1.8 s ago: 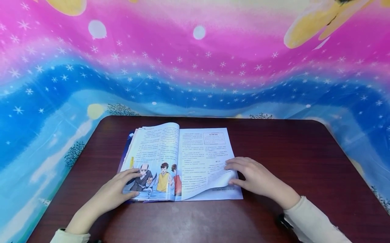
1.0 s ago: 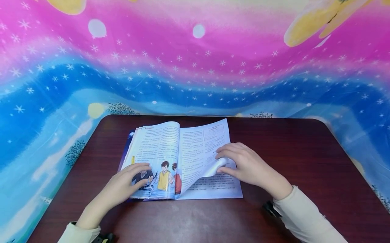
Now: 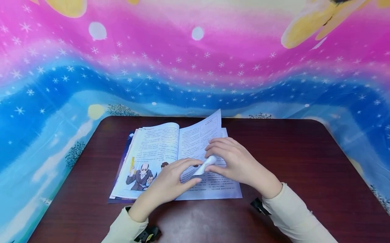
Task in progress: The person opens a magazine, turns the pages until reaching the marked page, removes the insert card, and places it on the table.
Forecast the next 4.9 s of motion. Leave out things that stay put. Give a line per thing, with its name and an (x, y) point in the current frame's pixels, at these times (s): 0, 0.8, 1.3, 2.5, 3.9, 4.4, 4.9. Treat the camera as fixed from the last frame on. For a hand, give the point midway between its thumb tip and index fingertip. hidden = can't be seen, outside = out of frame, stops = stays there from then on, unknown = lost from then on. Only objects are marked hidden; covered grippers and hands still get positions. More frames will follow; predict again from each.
left hand: (205, 172) (195, 164) (177, 163) (140, 171) (130, 183) (143, 187) (143, 188)
right hand: (207, 165) (213, 157) (220, 164) (233, 182) stops

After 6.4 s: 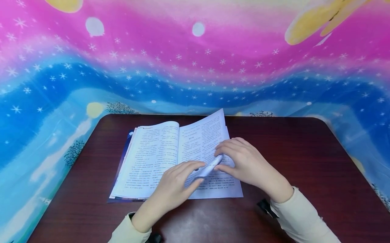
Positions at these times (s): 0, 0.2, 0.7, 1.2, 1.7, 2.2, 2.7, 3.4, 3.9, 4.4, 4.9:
left hand: (207, 173) (206, 171) (182, 164) (150, 162) (130, 169) (126, 182) (123, 182) (140, 186) (139, 186) unknown
right hand: (217, 163) (216, 163) (222, 159) (228, 170) (231, 178) (233, 180) (234, 183) (234, 184) (234, 184) (231, 176) (228, 169)

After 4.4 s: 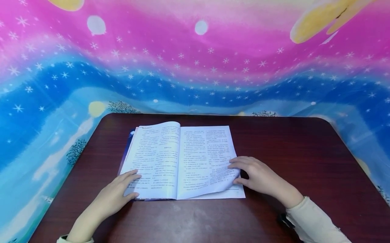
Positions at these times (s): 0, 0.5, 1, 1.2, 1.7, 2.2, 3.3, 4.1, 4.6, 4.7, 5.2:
right hand: (233, 176) (230, 170) (225, 167) (223, 167) (222, 166) (225, 159) (234, 178) (237, 183) (238, 186) stops

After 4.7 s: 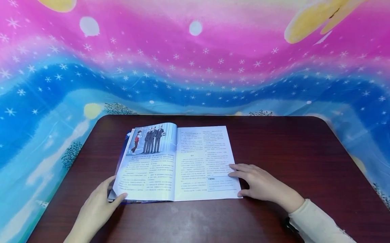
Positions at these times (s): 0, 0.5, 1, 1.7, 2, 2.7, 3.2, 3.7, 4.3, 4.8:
left hand: (121, 187) (128, 186) (135, 188) (136, 188) (136, 188) (158, 176) (202, 177) (213, 174) (205, 171) (180, 163)
right hand: (236, 186) (236, 186) (234, 186) (231, 178) (228, 171) (222, 167) (218, 166) (217, 166) (216, 164) (222, 163)

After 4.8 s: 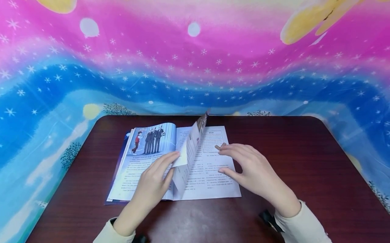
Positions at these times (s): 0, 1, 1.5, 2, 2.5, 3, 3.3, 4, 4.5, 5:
left hand: (179, 162) (142, 174) (132, 179) (124, 179) (134, 185) (138, 187) (138, 188) (137, 187) (137, 188) (141, 185)
right hand: (221, 162) (229, 177) (234, 183) (234, 183) (234, 183) (233, 183) (233, 183) (228, 175) (223, 168) (216, 165)

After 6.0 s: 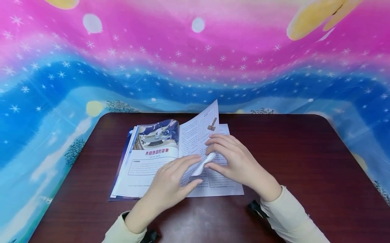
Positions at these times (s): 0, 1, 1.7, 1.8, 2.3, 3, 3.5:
left hand: (203, 171) (191, 163) (154, 161) (149, 162) (127, 170) (119, 182) (122, 185)
right hand: (208, 162) (212, 158) (227, 171) (228, 172) (234, 178) (236, 183) unknown

